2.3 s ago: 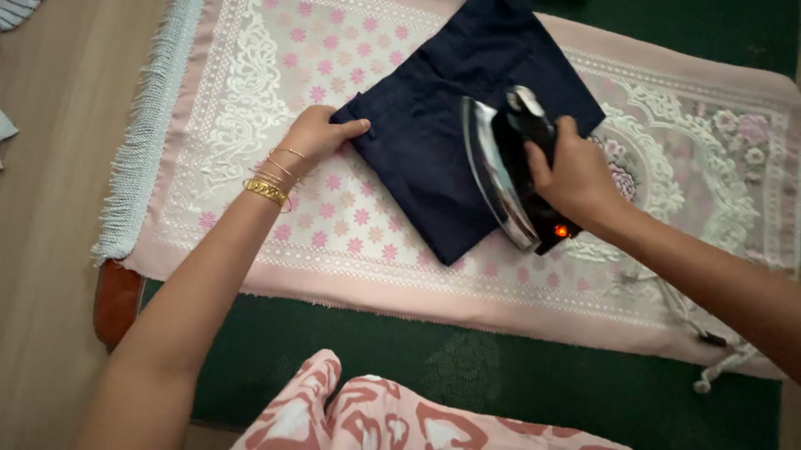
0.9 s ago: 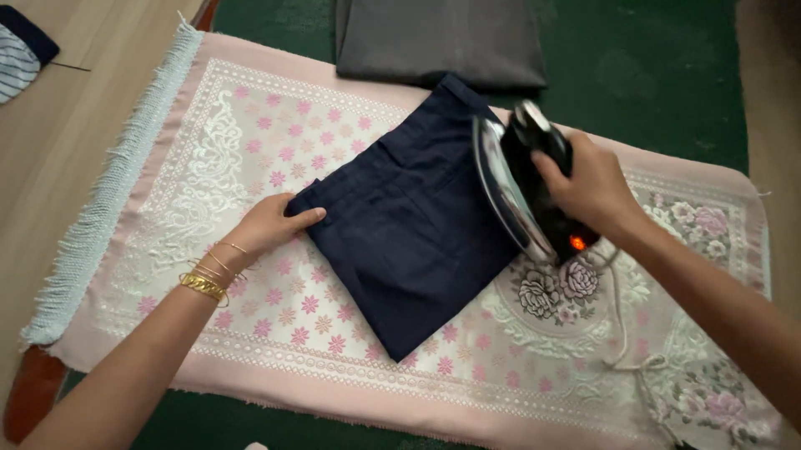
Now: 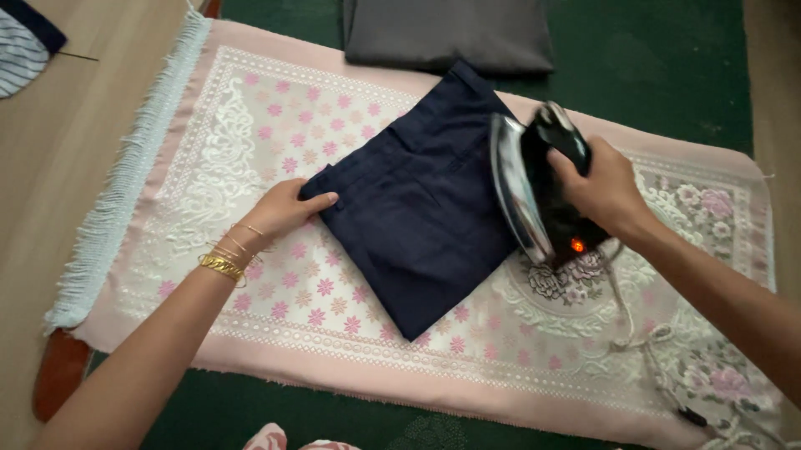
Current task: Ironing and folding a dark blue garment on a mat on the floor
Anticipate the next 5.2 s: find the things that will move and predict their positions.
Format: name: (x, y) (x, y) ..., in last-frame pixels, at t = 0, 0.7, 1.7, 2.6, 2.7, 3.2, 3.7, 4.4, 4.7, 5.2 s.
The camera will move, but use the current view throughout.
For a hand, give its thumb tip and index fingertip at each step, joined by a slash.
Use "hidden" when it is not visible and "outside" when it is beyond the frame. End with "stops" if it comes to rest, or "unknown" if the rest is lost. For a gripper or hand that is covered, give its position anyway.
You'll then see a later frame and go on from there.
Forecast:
black and chrome clothes iron: (548, 188) (478, 160) (418, 188) (435, 219) (425, 216) (412, 241) (390, 267) (485, 293) (429, 222) (463, 199)
left hand: (334, 199)/(312, 214) (329, 199)/(312, 213) (316, 189)/(316, 201) (311, 182)/(306, 193) (307, 180)/(306, 190) (308, 184)/(307, 196) (307, 186)/(308, 197) (324, 197)/(303, 208) (323, 194)/(305, 210) (334, 185)/(313, 163)
right hand: (553, 157)/(572, 162) (478, 135)/(503, 125) (414, 164)/(439, 157) (430, 196)/(460, 191) (426, 191)/(453, 182) (410, 216)/(434, 204) (392, 253)/(414, 232) (495, 282)/(517, 277) (427, 200)/(455, 191) (468, 181)/(496, 170)

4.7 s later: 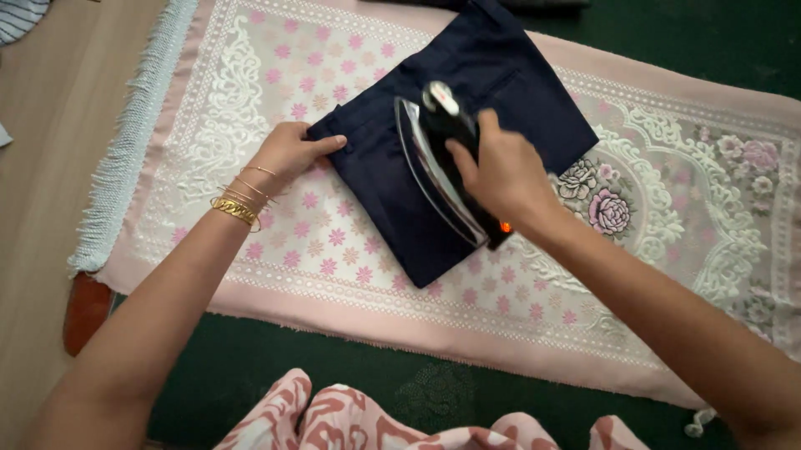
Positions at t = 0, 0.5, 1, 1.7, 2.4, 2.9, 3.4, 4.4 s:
black and chrome clothes iron: (453, 169) (494, 139) (572, 122) (650, 184) outside outside outside outside
dark blue trousers: (453, 141) (464, 137) (440, 152) (437, 134) (412, 125) (441, 120) (453, 122) (465, 127)
left hand: (341, 141)/(323, 159) (353, 132)/(331, 109) (346, 139)/(329, 116) (341, 130)/(334, 126) (323, 119)/(320, 112) (347, 115)/(326, 122) (363, 114)/(346, 104) (369, 118)/(358, 104)
right hand: (452, 144)/(482, 134) (497, 124)/(528, 112) (559, 108)/(592, 103) (616, 161)/(650, 156) outside outside outside outside

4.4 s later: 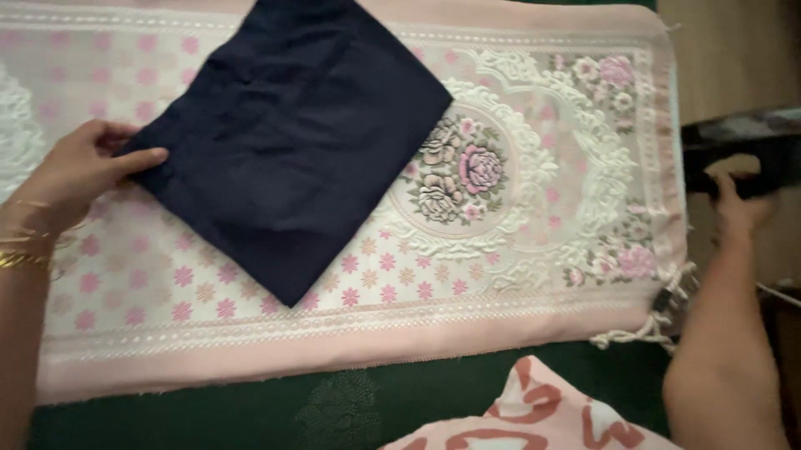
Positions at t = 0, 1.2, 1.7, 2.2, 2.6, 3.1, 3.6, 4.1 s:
black and chrome clothes iron: (745, 153) (620, 186) stops
dark blue trousers: (290, 140) (290, 142) (289, 134) (336, 23) (262, 154) (282, 170) (299, 169) (244, 163)
left hand: (160, 159)/(149, 143) (153, 152)/(133, 145) (154, 141)/(118, 130) outside (95, 154)/(111, 154) (144, 185)/(115, 167) (181, 169)/(171, 161) (19, 198)/(15, 193)
right hand: (719, 174)/(755, 169) (705, 124)/(746, 113) (361, 96)/(372, 84) (342, 114)/(289, 92) (242, 277)/(221, 248) (145, 128)/(186, 139) (196, 130)/(215, 126) (473, 159)/(471, 169)

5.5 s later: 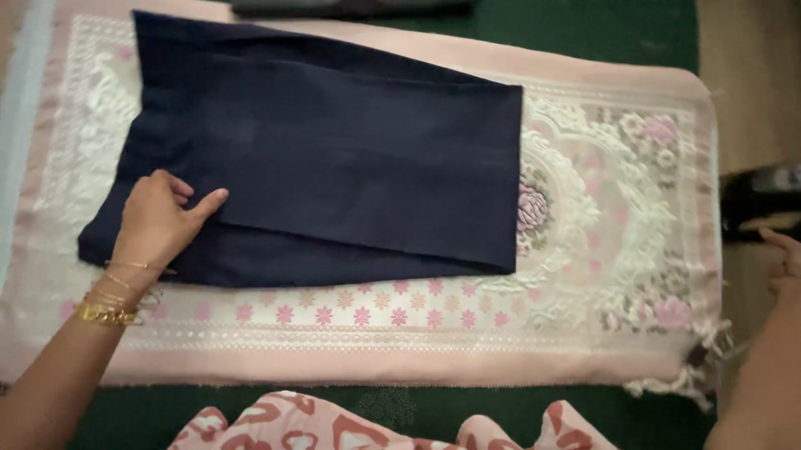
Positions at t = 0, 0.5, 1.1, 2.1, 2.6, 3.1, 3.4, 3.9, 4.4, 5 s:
black and chrome clothes iron: (763, 202) (586, 128) (435, 65) (410, 152) (485, 127) (508, 182) (365, 132) (274, 144) (276, 218) (413, 209)
left hand: (222, 197)/(181, 195) (190, 194)/(167, 190) (197, 172)/(172, 172) (206, 154)/(164, 141) (200, 155)/(184, 156) (208, 173)/(175, 165) (196, 170)/(175, 170) (179, 178)/(168, 176) (141, 137)/(142, 132) (206, 195)/(187, 169)

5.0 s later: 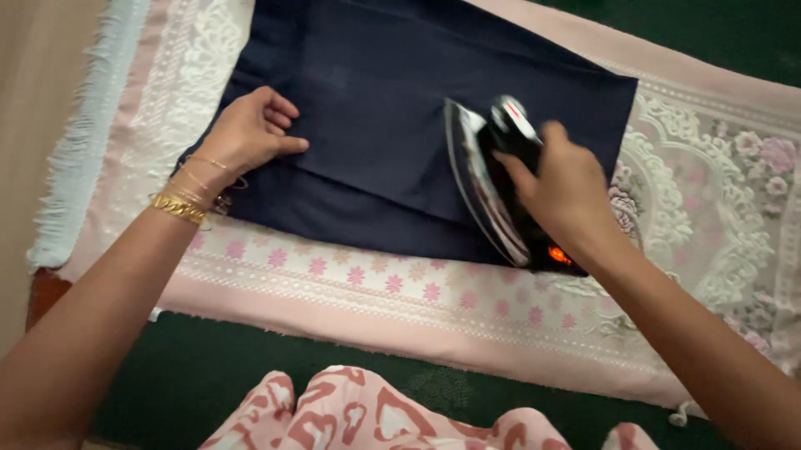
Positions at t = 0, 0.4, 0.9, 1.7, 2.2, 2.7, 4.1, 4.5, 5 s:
black and chrome clothes iron: (511, 188) (587, 176) (602, 116) (538, 172) (356, 12) (356, 21) (335, 73) (320, 70) (314, 103)
left hand: (305, 147)/(290, 119) (306, 150)/(290, 117) (306, 149)/(296, 106) (280, 139)/(269, 102) (243, 149)/(220, 119) (237, 152)/(215, 120) (224, 144)/(204, 163) (223, 145)/(210, 161) (215, 145)/(212, 148)
right hand: (503, 156)/(541, 153) (587, 129)/(623, 130) (610, 70)/(650, 69) (535, 130)/(572, 129) outside outside (305, 43)/(341, 24) (291, 41)/(332, 22) (283, 76)/(320, 57)

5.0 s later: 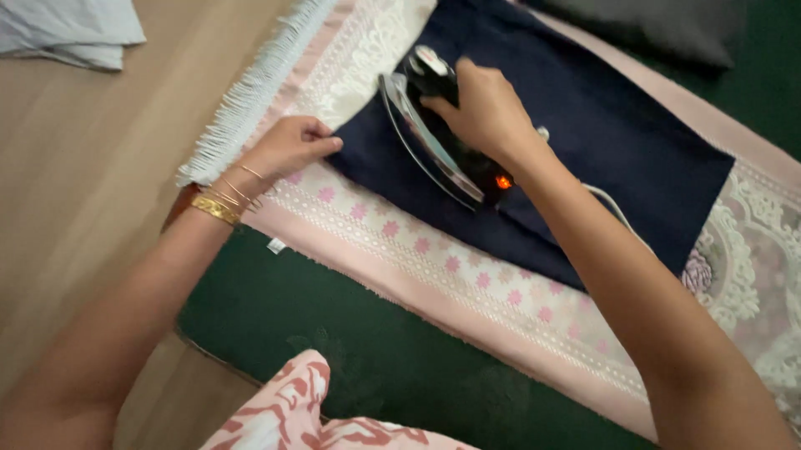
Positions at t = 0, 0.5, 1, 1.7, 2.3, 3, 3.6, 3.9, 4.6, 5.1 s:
black and chrome clothes iron: (444, 131) (418, 154) (408, 170) (547, 308) (564, 199) (548, 277) (726, 359) (629, 223) (613, 164) (550, 80)
left hand: (339, 145)/(333, 147) (330, 152)/(331, 144) (309, 148)/(314, 136) (355, 160)/(341, 139) (355, 157)/(345, 134) unknown
right hand: (425, 100)/(464, 90) (401, 127)/(436, 117) (396, 148)/(434, 138) (549, 301)/(581, 284) (550, 180)/(588, 174) (545, 281)/(579, 255) (717, 327)/(761, 341) (639, 209)/(660, 202) (611, 126)/(649, 123) (541, 45)/(580, 29)

